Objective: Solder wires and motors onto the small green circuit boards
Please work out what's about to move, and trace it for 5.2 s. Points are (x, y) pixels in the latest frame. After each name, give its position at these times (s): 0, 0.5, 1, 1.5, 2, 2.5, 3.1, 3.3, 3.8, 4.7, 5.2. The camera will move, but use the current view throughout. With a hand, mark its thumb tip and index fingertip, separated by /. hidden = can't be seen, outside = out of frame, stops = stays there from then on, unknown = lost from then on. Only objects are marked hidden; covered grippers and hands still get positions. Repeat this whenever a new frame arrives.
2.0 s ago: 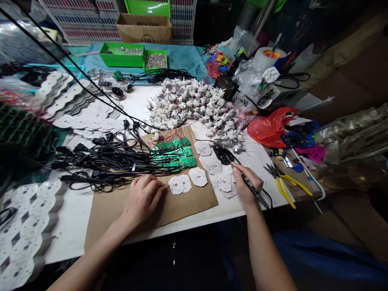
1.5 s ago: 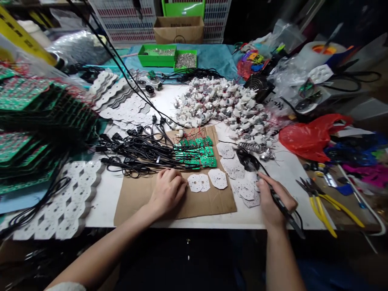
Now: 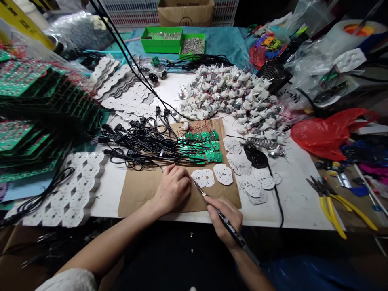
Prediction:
soldering iron: (224, 221) (230, 220) (232, 220) (233, 221) (230, 220) (228, 218) (236, 218) (240, 217) stops
white octagonal LED board: (198, 179) (198, 179) (198, 179) (198, 179) (198, 179) (198, 179) (198, 179) (199, 181) (197, 191) (201, 199) (201, 199)
left hand: (188, 180)/(189, 185) (189, 181)/(190, 185) (189, 178)/(190, 180) (190, 179)/(193, 182) (190, 180)/(189, 180) (189, 182)/(190, 179) (189, 181)/(190, 180) (188, 183)/(190, 183) (186, 177)/(186, 181) (186, 182)/(189, 170) (187, 182)/(189, 166)
right hand: (211, 205)/(204, 199) (216, 204)/(209, 198) (217, 204)/(211, 198) (219, 204)/(212, 198) (216, 205)/(210, 199) (215, 204)/(208, 200) (222, 204)/(216, 198) (228, 203)/(221, 196) stops

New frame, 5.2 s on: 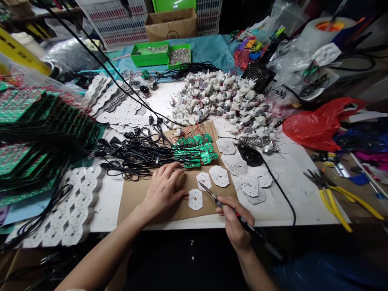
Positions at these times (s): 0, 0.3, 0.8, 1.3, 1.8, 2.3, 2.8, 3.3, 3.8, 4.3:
soldering iron: (239, 218) (240, 218) (301, 206) (283, 188) (281, 188) (255, 224) (233, 220) (231, 216) (228, 208) (215, 198)
left hand: (184, 188)/(185, 172) (184, 189)/(184, 176) (190, 181)/(184, 181) (197, 180)/(196, 180) (198, 180)/(194, 182) (195, 182)/(193, 186) (190, 181)/(190, 185) (190, 181)/(190, 184) (195, 182)/(192, 185) (197, 182)/(196, 186)
right hand: (226, 205)/(218, 199) (227, 205)/(218, 199) (285, 183)/(280, 174) (269, 169)/(264, 163) (267, 169)/(262, 163) (238, 204)/(231, 196) (220, 203)/(213, 197) (218, 203)/(211, 197) (212, 191)/(213, 180) (203, 182)/(202, 170)

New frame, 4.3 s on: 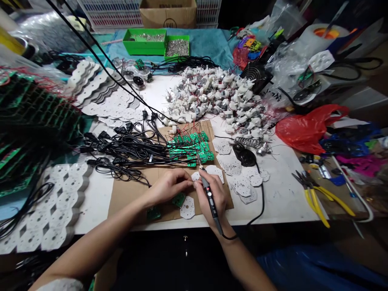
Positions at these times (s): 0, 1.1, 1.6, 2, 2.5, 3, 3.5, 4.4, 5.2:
soldering iron: (210, 198) (225, 219) (225, 219) (226, 218) (225, 216) (224, 216) (228, 218) stops
small white motor: (173, 129) (173, 129) (173, 129) (173, 129) (173, 129) (173, 129) (173, 129) (176, 130) (171, 178)
left hand: (192, 181)/(191, 185) (185, 179)/(185, 184) (185, 180)/(185, 185) (185, 180)/(186, 184) (186, 179)/(186, 184) (188, 179)/(186, 183) (187, 179)/(185, 183) (172, 130)/(181, 130) (179, 173)/(180, 176)
right hand: (199, 182)/(199, 170) (212, 205)/(207, 198) (211, 205)/(206, 199) (212, 204)/(207, 198) (212, 202)/(206, 196) (211, 203)/(205, 197) (214, 204)/(208, 197) (217, 204)/(212, 199) (217, 205)/(212, 199)

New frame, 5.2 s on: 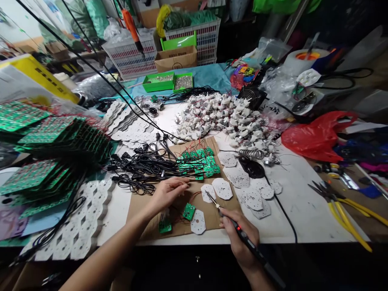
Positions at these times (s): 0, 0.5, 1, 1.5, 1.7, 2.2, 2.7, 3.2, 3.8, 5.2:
left hand: (187, 185)/(189, 189) (180, 179)/(181, 175) (198, 192)/(195, 197) (196, 194)/(194, 198) (196, 194)/(195, 198) (196, 195)/(194, 200) (196, 194)/(196, 199) (199, 192)/(199, 195) (199, 191)/(198, 193) (199, 192)/(198, 196)

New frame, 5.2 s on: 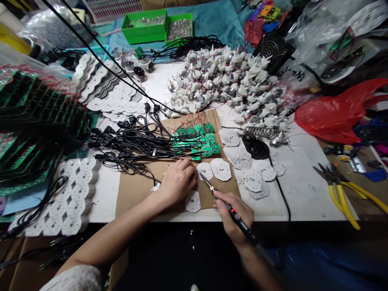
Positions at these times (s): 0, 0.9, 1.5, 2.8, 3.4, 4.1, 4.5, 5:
soldering iron: (235, 217) (239, 204) (226, 186) (290, 184) (286, 184) (294, 214) (279, 220) (267, 221)
white octagonal LED board: (193, 201) (190, 210) stops
white octagonal LED board: (204, 171) (205, 198) (203, 191) stops
white octagonal LED board: (221, 169) (221, 169) (218, 168) (205, 170) stops
left hand: (194, 173)/(193, 177) (186, 169)/(184, 173) (174, 170)/(180, 162) (175, 160)/(173, 160) (173, 164)/(171, 164) (174, 158)/(171, 164) (180, 165)/(172, 169) (189, 167)/(189, 169)
right hand: (220, 199)/(214, 194) (228, 188)/(231, 177) (218, 173)/(223, 160) (275, 164)/(270, 157) (272, 163)/(267, 157) (273, 184)/(269, 175) (257, 193)/(253, 184) (246, 194)/(240, 187)

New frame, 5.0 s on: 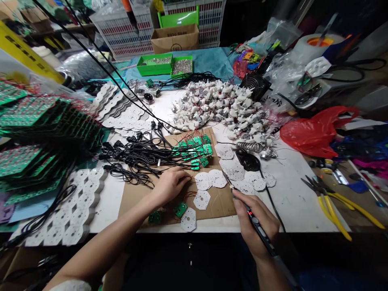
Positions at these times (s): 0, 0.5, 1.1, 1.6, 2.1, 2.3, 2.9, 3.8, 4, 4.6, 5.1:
soldering iron: (255, 222) (234, 221) (223, 220) (221, 223) (226, 222) (227, 221) (227, 220) (225, 220) (225, 219) stops
right hand: (238, 199)/(232, 193) (220, 203)/(214, 196) (211, 205)/(205, 199) (209, 205)/(203, 200) (215, 206)/(209, 198) (216, 205)/(210, 199) (216, 205)/(210, 198) (214, 204)/(208, 198) stops

